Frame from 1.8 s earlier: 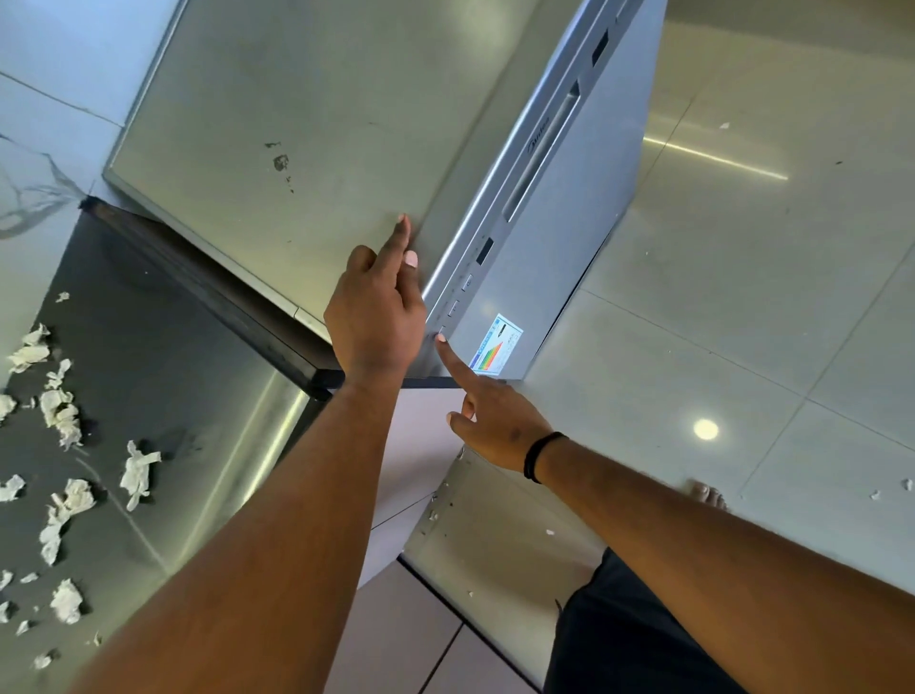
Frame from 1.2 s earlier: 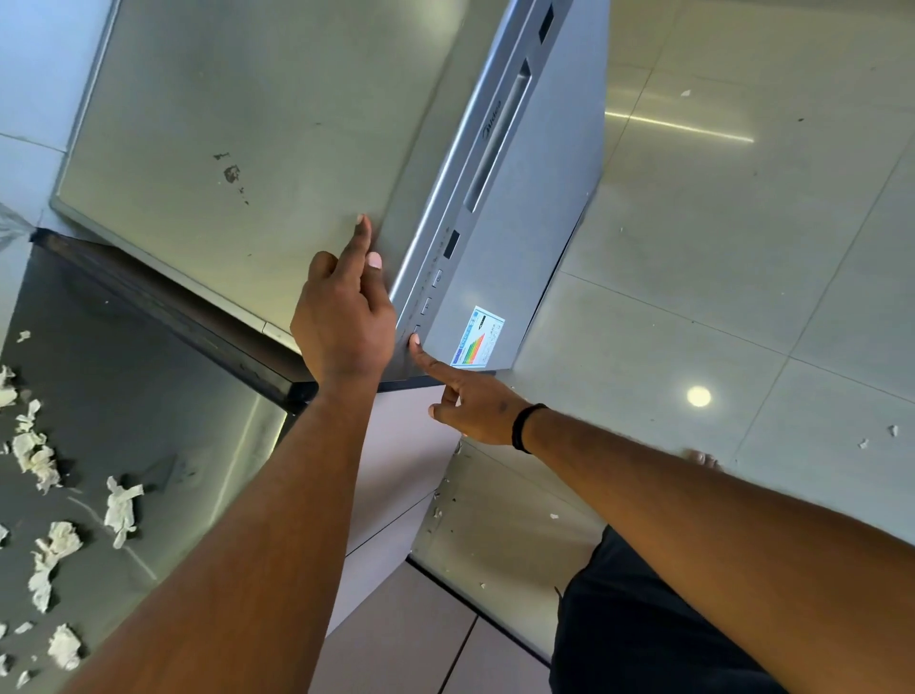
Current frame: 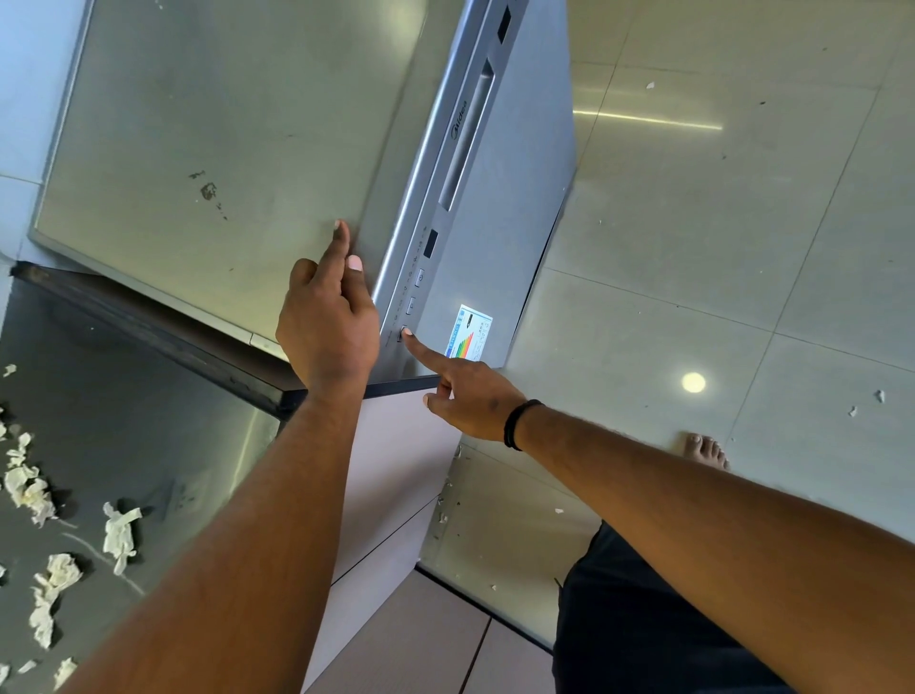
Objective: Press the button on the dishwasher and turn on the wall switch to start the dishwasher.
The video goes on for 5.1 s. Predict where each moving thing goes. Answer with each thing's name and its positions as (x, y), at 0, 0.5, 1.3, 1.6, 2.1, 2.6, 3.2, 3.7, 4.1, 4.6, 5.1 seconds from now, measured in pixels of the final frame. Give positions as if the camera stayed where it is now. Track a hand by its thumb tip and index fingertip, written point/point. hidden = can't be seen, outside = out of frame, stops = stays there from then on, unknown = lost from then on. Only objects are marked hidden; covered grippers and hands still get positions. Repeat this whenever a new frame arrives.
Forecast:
left hand: (345, 259)/(334, 228) (345, 263)/(337, 232) outside outside outside outside outside outside (188, 231)/(203, 222) (325, 263)/(322, 242) (318, 262)/(319, 246)
right hand: (424, 394)/(408, 325) (393, 335)/(382, 346) outside outside outside outside outside outside (173, 265)/(130, 194) (434, 343)/(420, 315) (458, 408)/(436, 358)

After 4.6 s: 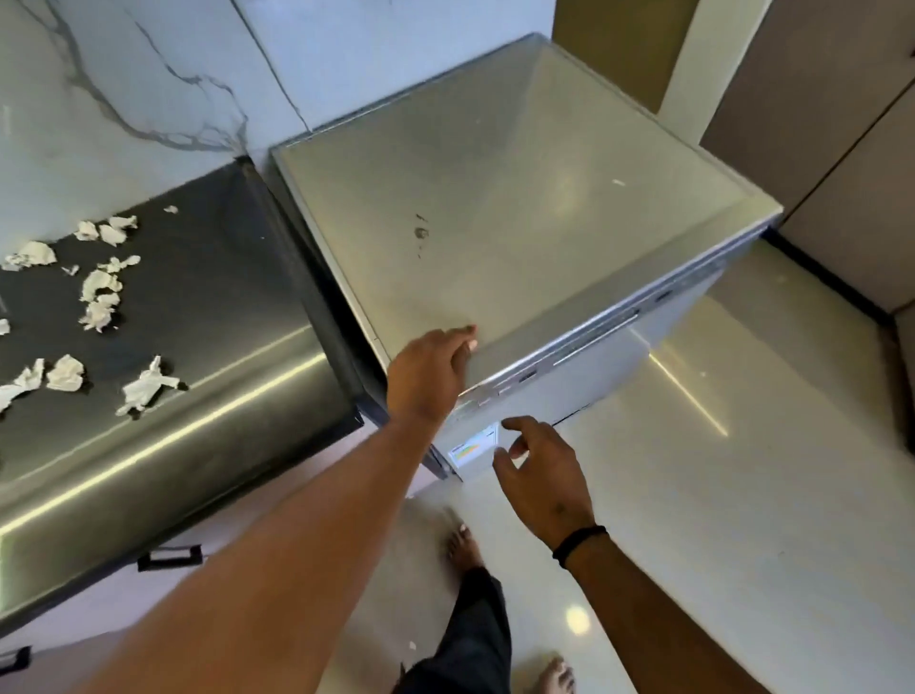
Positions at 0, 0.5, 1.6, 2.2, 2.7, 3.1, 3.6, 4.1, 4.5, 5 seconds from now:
right hand: (499, 447)/(501, 422) (469, 501)/(477, 452) (440, 470)/(475, 414) (445, 472)/(468, 412) (494, 464)/(509, 406) (513, 442)/(533, 382) (509, 443)/(529, 382) (512, 442)/(530, 382) (524, 433)/(527, 381) (502, 385)/(500, 393)

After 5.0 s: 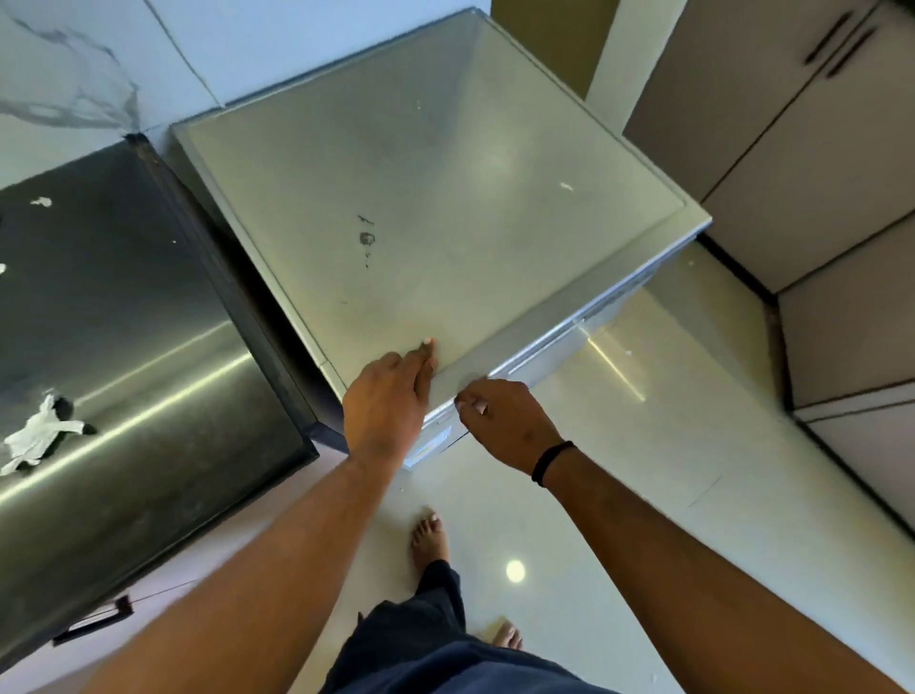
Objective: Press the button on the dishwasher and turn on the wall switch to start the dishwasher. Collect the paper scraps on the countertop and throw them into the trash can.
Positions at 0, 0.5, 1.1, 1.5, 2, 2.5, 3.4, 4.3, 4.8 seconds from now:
twisted white paper scrap: (39, 434) (39, 434) (39, 434) (39, 434) (1, 440) outside outside stops
left hand: (427, 359)/(425, 353) (415, 357)/(411, 362) (273, 359)/(278, 357) (76, 485)/(80, 474) outside outside outside outside outside
right hand: (465, 407)/(463, 414) (407, 351)/(407, 348) (277, 338)/(268, 338) (151, 435)/(137, 428) outside (25, 532)/(11, 538) outside outside outside

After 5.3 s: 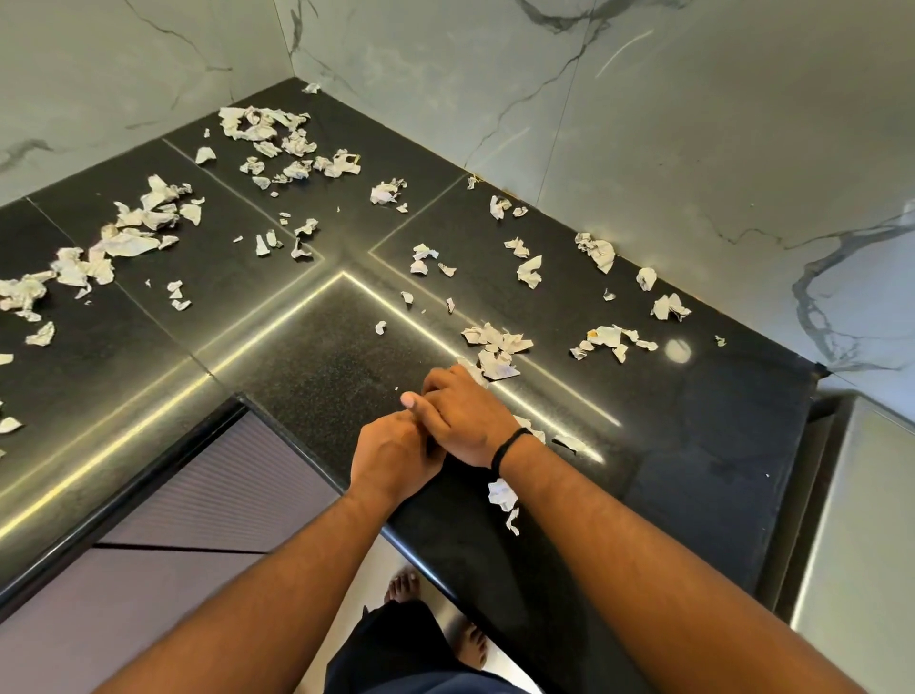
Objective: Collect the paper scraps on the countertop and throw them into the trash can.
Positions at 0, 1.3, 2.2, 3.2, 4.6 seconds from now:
long crumpled paper scrap: (496, 339) (476, 382) (475, 394) stops
left hand: (440, 427)/(431, 437) (378, 344)/(381, 328) (379, 345)/(379, 306) (375, 342)/(378, 318) (375, 343)/(379, 318)
right hand: (408, 393)/(423, 428) (470, 393)/(478, 382) (463, 328)/(477, 295) (453, 369)/(452, 363) (515, 322)/(551, 300)

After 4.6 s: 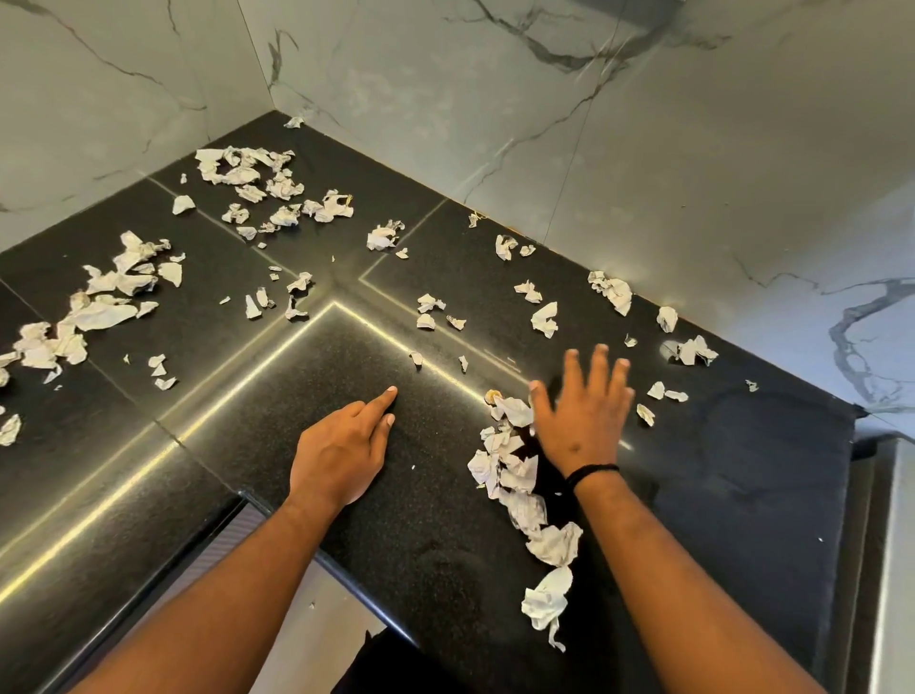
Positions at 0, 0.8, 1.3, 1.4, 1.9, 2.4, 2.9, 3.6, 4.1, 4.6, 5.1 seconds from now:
crumpled white paper scrap: (693, 351) (693, 351) (693, 351) (693, 351) (693, 351) (693, 351) (693, 351) (592, 357) (586, 357) (492, 342) (492, 342)
small white paper scrap: (666, 318) (666, 318) (666, 318) (666, 318) (666, 318) (666, 318) (666, 318) (666, 318) (666, 318) (648, 315) (548, 348)
left hand: (386, 416)/(388, 386) (406, 407)/(411, 387) (441, 407)/(432, 385) stops
right hand: (537, 383)/(573, 355) (593, 402)/(638, 388) (603, 380)/(650, 364) (603, 382)/(642, 372) (593, 357)/(631, 339) (565, 366)/(599, 340) (538, 389)/(563, 359) (578, 362)/(583, 348) (580, 374)/(607, 356) (605, 328)/(634, 317) (534, 338)/(555, 305)

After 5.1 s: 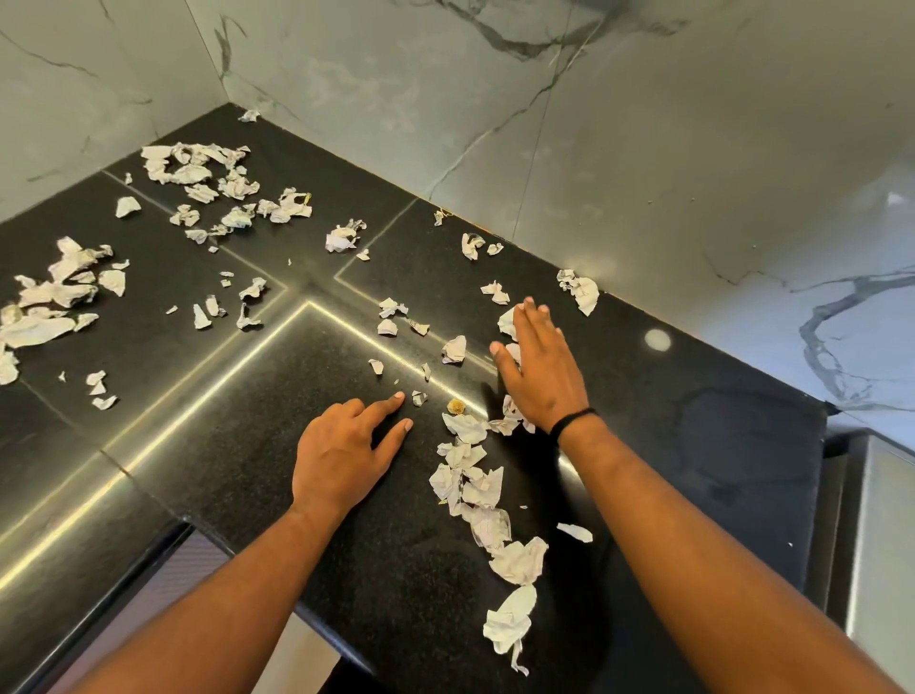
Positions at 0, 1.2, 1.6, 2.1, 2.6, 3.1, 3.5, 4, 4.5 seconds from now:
crumpled white paper scrap: (455, 349) (455, 349) (434, 379) hidden hidden hidden hidden hidden hidden
oblong crumpled paper scrap: (579, 291) (503, 356) hidden hidden hidden hidden hidden hidden hidden
folded white paper scrap: (509, 322) (478, 377) hidden hidden hidden hidden hidden hidden hidden
small crumpled paper scrap: (392, 308) (392, 308) (392, 308) (392, 308) (392, 308) (392, 308) (392, 308) (394, 310) (422, 378)
left hand: (403, 421)/(393, 397) (404, 420)/(394, 396) (405, 421)/(395, 396) (395, 426)/(379, 431) (402, 421)/(379, 399) (399, 415)/(369, 378) stops
right hand: (497, 344)/(520, 308) (484, 392)/(495, 376) (435, 395)/(446, 365) (388, 389)/(365, 361) (403, 370)/(397, 351) (412, 389)/(414, 377) (399, 388)/(392, 350) (383, 347)/(381, 315) (430, 346)/(426, 319)

